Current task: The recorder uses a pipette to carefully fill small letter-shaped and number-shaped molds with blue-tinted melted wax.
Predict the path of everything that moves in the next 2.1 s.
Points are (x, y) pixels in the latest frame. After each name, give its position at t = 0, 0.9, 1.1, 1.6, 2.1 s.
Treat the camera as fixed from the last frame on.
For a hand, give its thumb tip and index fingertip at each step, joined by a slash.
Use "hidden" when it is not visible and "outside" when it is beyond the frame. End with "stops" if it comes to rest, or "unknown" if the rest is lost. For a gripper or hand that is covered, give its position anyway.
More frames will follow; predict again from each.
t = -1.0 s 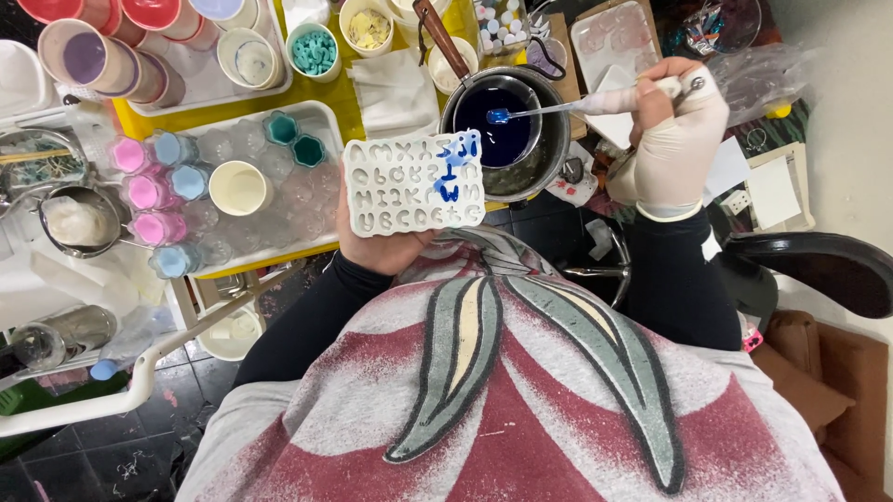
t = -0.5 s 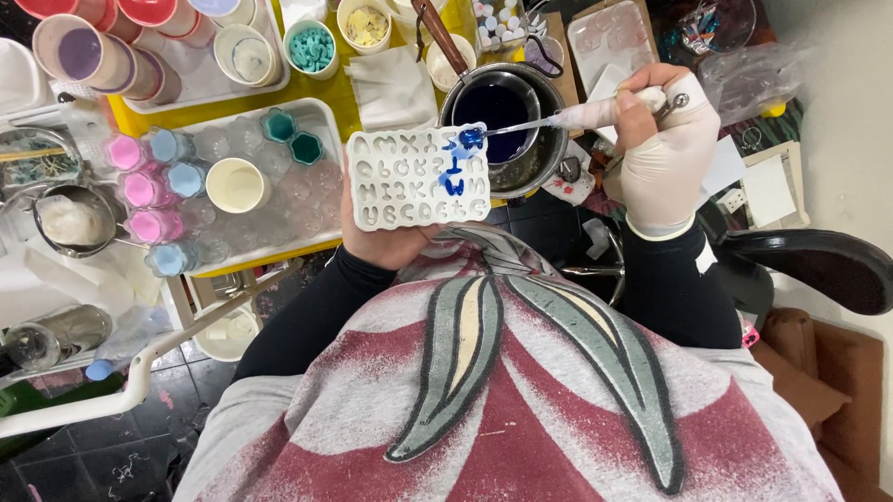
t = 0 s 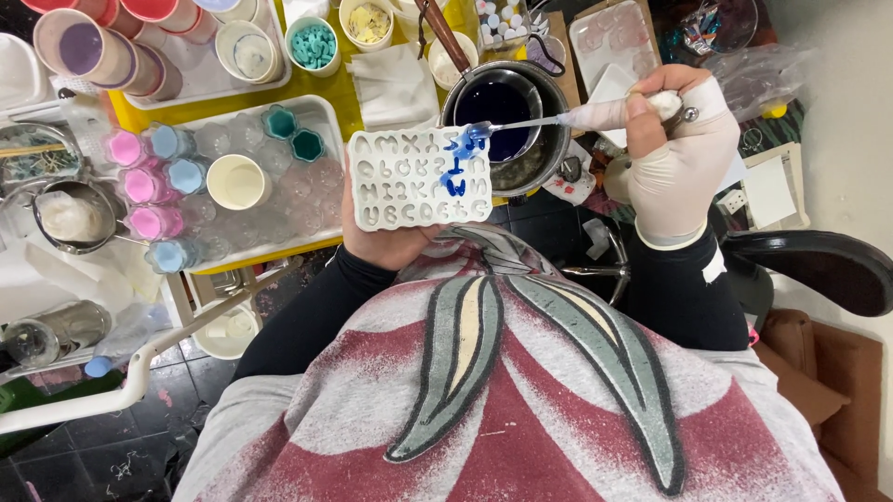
thin metal spoon tool with wrapped handle: (583, 117) (559, 136) (564, 139) (571, 141) (576, 140)
right hand: (639, 101)/(642, 100) (604, 130)/(605, 126) (609, 144)/(614, 136) (622, 149)/(633, 138) (636, 143)/(646, 134)

